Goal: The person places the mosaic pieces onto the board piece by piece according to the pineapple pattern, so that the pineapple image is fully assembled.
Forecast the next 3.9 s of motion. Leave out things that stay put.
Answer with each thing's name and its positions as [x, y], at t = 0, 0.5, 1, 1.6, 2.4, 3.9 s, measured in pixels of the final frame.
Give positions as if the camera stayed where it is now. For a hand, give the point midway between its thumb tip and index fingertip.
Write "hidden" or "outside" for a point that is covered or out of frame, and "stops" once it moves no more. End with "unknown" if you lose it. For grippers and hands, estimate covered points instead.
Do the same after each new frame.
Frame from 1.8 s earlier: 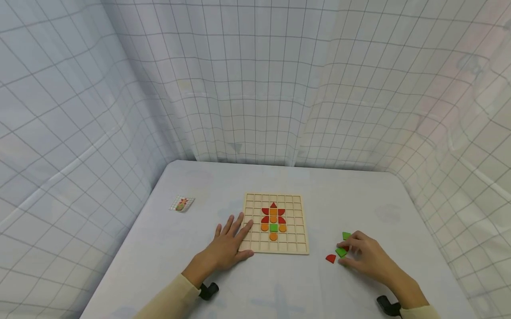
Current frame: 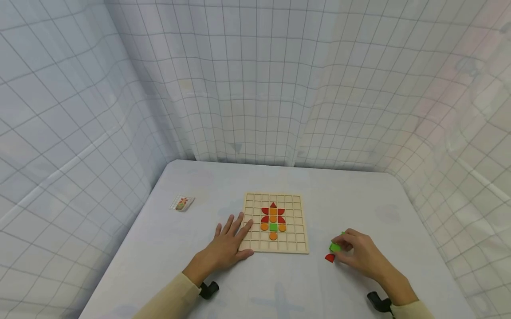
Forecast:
green square tile: [336, 248] [316, 239] [299, 236] [285, 238] stops
right hand: [325, 249] [306, 240] [289, 237] [276, 241] [272, 240] [321, 243]

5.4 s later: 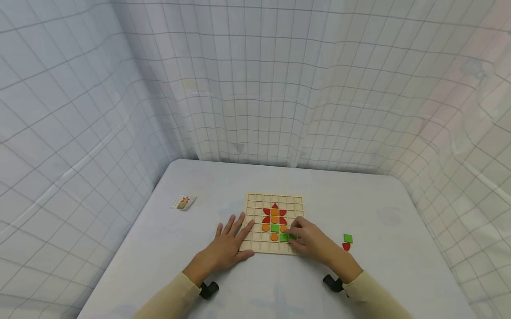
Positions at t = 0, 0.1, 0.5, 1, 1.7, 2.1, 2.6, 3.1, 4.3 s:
green square tile: [291, 237] [288, 236] [275, 230] [267, 235] stops
right hand: [279, 238] [276, 238] [265, 237] [257, 241] [252, 240] [256, 239] [289, 232] [322, 232] [337, 235]

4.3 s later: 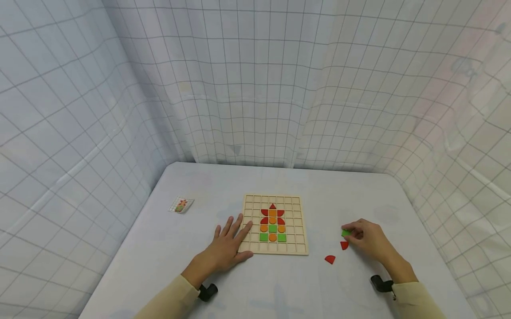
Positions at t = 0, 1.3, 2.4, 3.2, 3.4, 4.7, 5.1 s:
green square tile: [346, 234] [314, 236] [284, 245] [274, 247] stops
right hand: [335, 234] [305, 237] [274, 247] [265, 250] [264, 250] [308, 255] [321, 262]

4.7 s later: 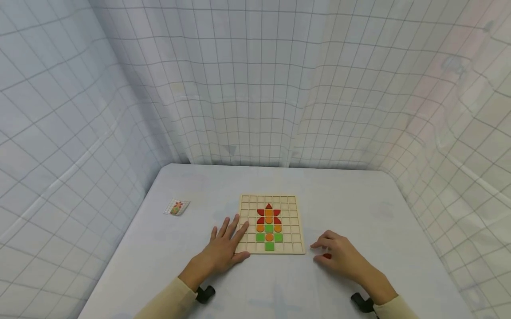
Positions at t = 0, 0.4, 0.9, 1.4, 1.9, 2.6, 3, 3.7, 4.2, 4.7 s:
red quarter-circle tile: [327, 256] [327, 257] [325, 257] [324, 256] [318, 253] [305, 243] [293, 245] [282, 247] stops
right hand: [305, 254] [318, 260] [315, 259] [313, 258] [305, 254] [292, 246] [281, 245] [271, 244] stops

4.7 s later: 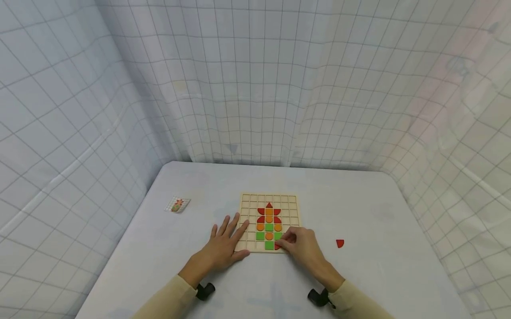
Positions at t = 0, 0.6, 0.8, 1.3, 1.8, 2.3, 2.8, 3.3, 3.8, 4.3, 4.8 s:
red quarter-circle tile: [340, 243] [340, 243] [340, 243] [337, 240] [333, 239] [325, 239] [301, 238] [278, 239] [269, 241] [261, 245] [260, 245]
right hand: [272, 242] [321, 235] [330, 237] [326, 242] [322, 241] [315, 241] [291, 238] [270, 239] [258, 239] [251, 242] [249, 244]

